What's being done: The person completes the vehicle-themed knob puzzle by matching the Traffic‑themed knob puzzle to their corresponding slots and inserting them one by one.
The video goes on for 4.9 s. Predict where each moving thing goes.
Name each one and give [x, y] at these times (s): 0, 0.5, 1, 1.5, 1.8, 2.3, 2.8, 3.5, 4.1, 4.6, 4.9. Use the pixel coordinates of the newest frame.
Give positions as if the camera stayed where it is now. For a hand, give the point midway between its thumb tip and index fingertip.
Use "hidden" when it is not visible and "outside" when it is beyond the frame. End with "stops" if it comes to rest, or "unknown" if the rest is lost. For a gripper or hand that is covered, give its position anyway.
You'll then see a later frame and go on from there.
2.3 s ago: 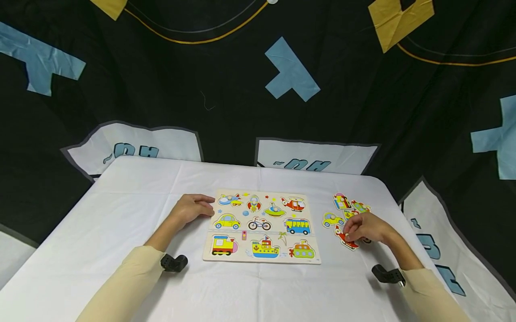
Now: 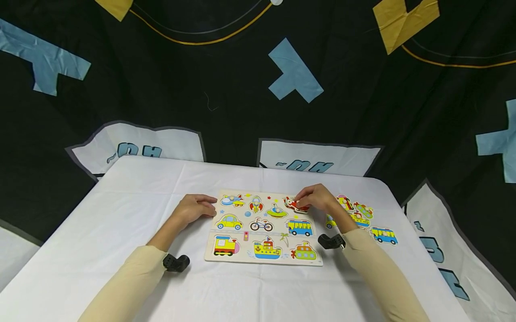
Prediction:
right hand: [290, 201] [287, 202] [286, 202] [286, 202] [287, 202] [293, 200] [304, 200] [326, 199] [340, 204] [343, 208] [335, 211]

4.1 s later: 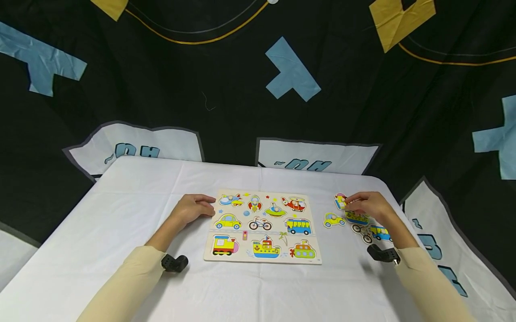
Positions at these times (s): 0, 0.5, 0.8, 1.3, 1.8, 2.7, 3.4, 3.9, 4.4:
yellow car puzzle piece: [334, 220] [334, 220] [334, 220] [334, 220] [334, 220] [333, 219] [322, 212] [305, 206] [285, 203]
right hand: [339, 202] [341, 207] [334, 210] [327, 214] [325, 216] [326, 215] [315, 207] [299, 201] [280, 200]

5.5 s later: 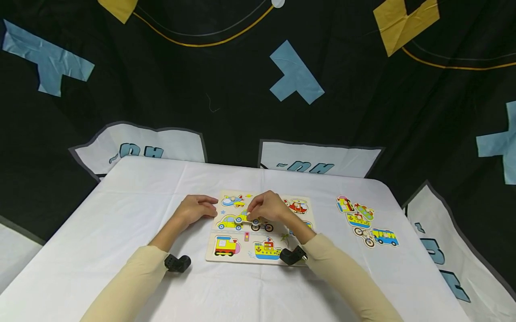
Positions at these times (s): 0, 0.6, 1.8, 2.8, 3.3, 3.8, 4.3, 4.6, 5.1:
yellow car puzzle piece: [245, 220] [233, 221] stops
right hand: [242, 215] [230, 219] [224, 220] [258, 207] [295, 205] [332, 207] [351, 218] [355, 223] [355, 229]

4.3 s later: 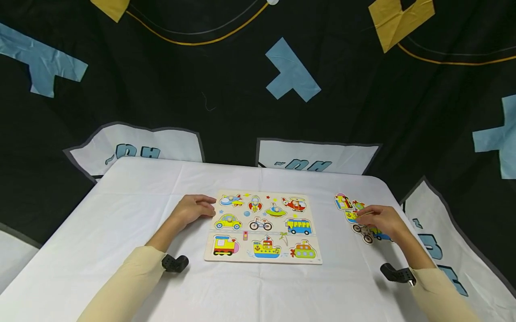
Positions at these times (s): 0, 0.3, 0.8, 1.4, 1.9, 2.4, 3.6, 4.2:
bicycle puzzle piece: [363, 233] [363, 233] [363, 233] [363, 234] [362, 233] [361, 233] [334, 220] [319, 218]
right hand: [349, 215] [353, 221] [354, 226] [354, 229] [354, 230] [353, 228] [325, 215] [310, 213]

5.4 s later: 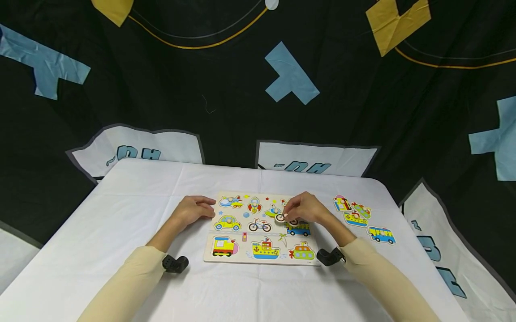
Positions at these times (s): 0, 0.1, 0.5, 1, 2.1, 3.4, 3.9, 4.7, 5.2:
bicycle puzzle piece: [286, 219] [284, 219] [275, 221] [266, 224] [259, 227] stops
right hand: [279, 216] [276, 216] [266, 218] [259, 221] [251, 224] [255, 220] [269, 213] [301, 208] [321, 207]

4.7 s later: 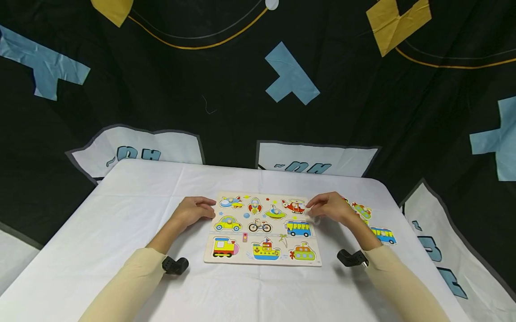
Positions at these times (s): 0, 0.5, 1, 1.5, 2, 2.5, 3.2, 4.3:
right hand: [301, 208] [321, 208] [343, 209] [363, 216] [372, 224] [373, 231] stops

